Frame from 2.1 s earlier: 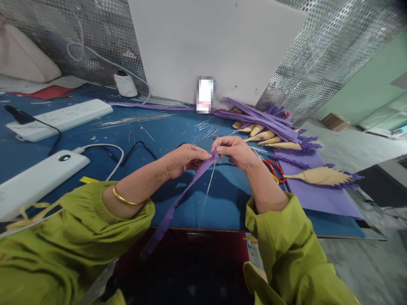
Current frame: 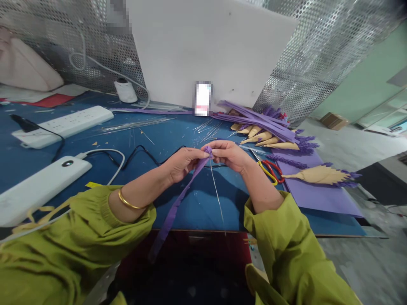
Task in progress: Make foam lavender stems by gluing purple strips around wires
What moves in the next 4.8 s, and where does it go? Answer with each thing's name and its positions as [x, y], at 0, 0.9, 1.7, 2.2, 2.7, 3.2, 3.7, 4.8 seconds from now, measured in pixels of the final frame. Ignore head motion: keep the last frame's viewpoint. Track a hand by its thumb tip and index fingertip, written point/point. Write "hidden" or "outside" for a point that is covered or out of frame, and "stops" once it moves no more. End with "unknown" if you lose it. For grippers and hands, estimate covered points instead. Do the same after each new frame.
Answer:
thin metal wire: [216, 190] [224, 206] [207, 205] [208, 204] [210, 202] [207, 203] [205, 193] [203, 193]
right hand: [210, 153]/[204, 149] [211, 152]/[211, 156] [205, 153]/[214, 155] [202, 152]/[214, 155] [210, 148]/[206, 147] [213, 148]/[211, 150] [207, 156]/[215, 157] [201, 148]/[211, 155]

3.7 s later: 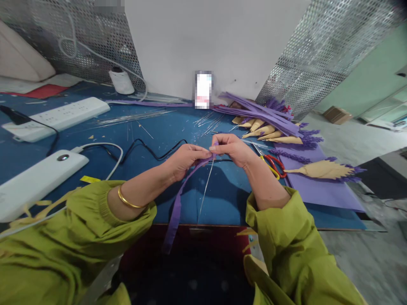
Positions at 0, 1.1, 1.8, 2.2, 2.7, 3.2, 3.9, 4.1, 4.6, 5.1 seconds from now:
purple foam strip: [179, 193] [179, 192] [179, 189] [180, 188] [183, 191] [184, 192] [191, 194] stops
thin metal wire: [206, 188] [204, 188] [210, 177] [224, 178] [222, 173] [220, 201] [221, 208] [225, 198] [217, 191] [213, 191]
left hand: [215, 155]/[213, 158] [214, 152]/[209, 157] [206, 141]/[203, 143] [201, 129]/[202, 134] [207, 138]/[207, 141] [208, 137]/[202, 146] [210, 140]/[202, 149] [207, 137]/[200, 146] [209, 141]/[202, 150] [209, 141]/[201, 149]
right hand: [208, 150]/[217, 151] [202, 142]/[212, 149] [201, 153]/[204, 159] [205, 152]/[206, 158] [208, 145]/[209, 151] [206, 146]/[209, 149] [215, 139]/[214, 145] [211, 143]/[212, 151] [204, 149]/[209, 161] [205, 147]/[209, 159]

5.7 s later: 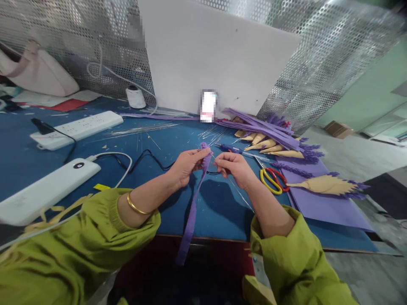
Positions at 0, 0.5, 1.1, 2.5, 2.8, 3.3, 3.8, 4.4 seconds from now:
purple foam strip: [194, 202] [195, 204] [194, 201] [191, 195] stops
thin metal wire: [232, 182] [232, 183] [228, 183] [216, 171] [217, 171] hidden hidden hidden
blue hot glue gun: [233, 151] [233, 151] [237, 148] [217, 152] stops
left hand: [213, 149]/[211, 155] [211, 151]/[211, 155] [207, 148]/[208, 153] [199, 139]/[198, 143] [199, 139]/[197, 144] [198, 139]/[197, 144] [198, 138]/[197, 142] [195, 137]/[195, 141]
right hand: [215, 160]/[216, 164] [217, 157]/[217, 163] [235, 149]/[237, 154] [213, 160]/[215, 160] stops

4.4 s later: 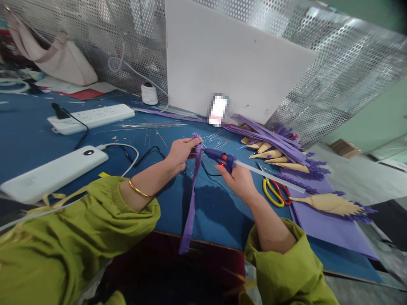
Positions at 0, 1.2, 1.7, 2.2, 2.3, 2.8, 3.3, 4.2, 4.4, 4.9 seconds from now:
purple foam strip: [193, 193] [193, 192] [191, 191] [192, 190] [190, 188] [197, 194] [196, 196] [206, 205] stops
thin metal wire: hidden hidden [208, 150] [220, 165] [222, 164] [239, 184] [235, 180] [240, 204] stops
blue hot glue gun: [223, 158] [220, 160] [226, 156] [247, 153] [241, 158] [227, 157] stops
left hand: [203, 139]/[203, 142] [200, 138]/[201, 142] [198, 137]/[199, 141] [196, 136]/[197, 139] [197, 136]/[198, 138] [215, 144]/[219, 149] [212, 145]/[213, 148] [235, 168]/[230, 172] [233, 165]/[228, 173] [229, 168]/[228, 170]
right hand: [217, 165]/[220, 162] [215, 167]/[216, 164] [219, 163]/[221, 170] [250, 146]/[242, 154] [239, 152]/[235, 161] [221, 162]/[219, 152] [249, 146]/[245, 153] [229, 162]/[223, 160] [229, 161]/[225, 159] [230, 158]/[226, 156]

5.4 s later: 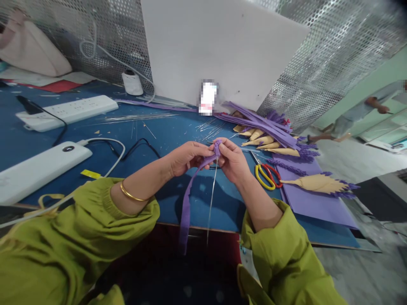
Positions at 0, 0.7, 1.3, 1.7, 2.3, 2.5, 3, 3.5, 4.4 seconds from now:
purple foam strip: [189, 188] [186, 192] [187, 196] [188, 195] [192, 196] [190, 193] [190, 195] stops
thin metal wire: [212, 197] [218, 185] [218, 197] [215, 199] [224, 202] [229, 198] [225, 209] [220, 200] [209, 207]
left hand: [215, 155]/[216, 158] [220, 164]/[219, 170] [218, 168]/[217, 171] [217, 168]/[217, 170] [218, 162]/[216, 166] [219, 160]/[219, 164] [219, 163]/[219, 168] [219, 167]/[217, 172] [217, 163]/[214, 169]
right hand: [218, 144]/[214, 143] [222, 154]/[219, 155] [212, 160]/[217, 161] [209, 158]/[217, 161] [215, 152]/[213, 153] [222, 157]/[215, 147] [225, 157]/[221, 152] [217, 162]/[220, 160] [212, 156]/[217, 157]

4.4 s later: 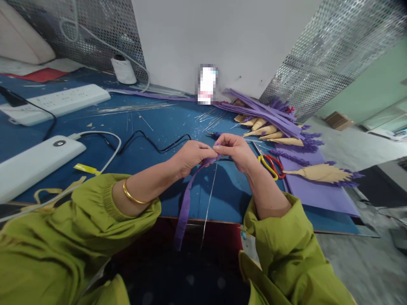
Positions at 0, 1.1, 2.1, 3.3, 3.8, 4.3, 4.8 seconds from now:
purple foam strip: [188, 190] [192, 189] [190, 189] [193, 186] [193, 188] [187, 191] [186, 180]
thin metal wire: [210, 200] [216, 190] [213, 195] [222, 195] [220, 195] [210, 192] [220, 177]
left hand: [218, 155]/[214, 161] [222, 155]/[219, 160] [220, 155]/[218, 158] [219, 154]/[219, 158] [221, 150]/[218, 156] [217, 155]/[215, 158] [211, 135]/[206, 139]
right hand: [212, 148]/[218, 149] [224, 146]/[222, 144] [212, 147]/[220, 148] [225, 144]/[219, 138] [218, 145]/[217, 140] [210, 146]/[212, 145] [209, 142]/[208, 150]

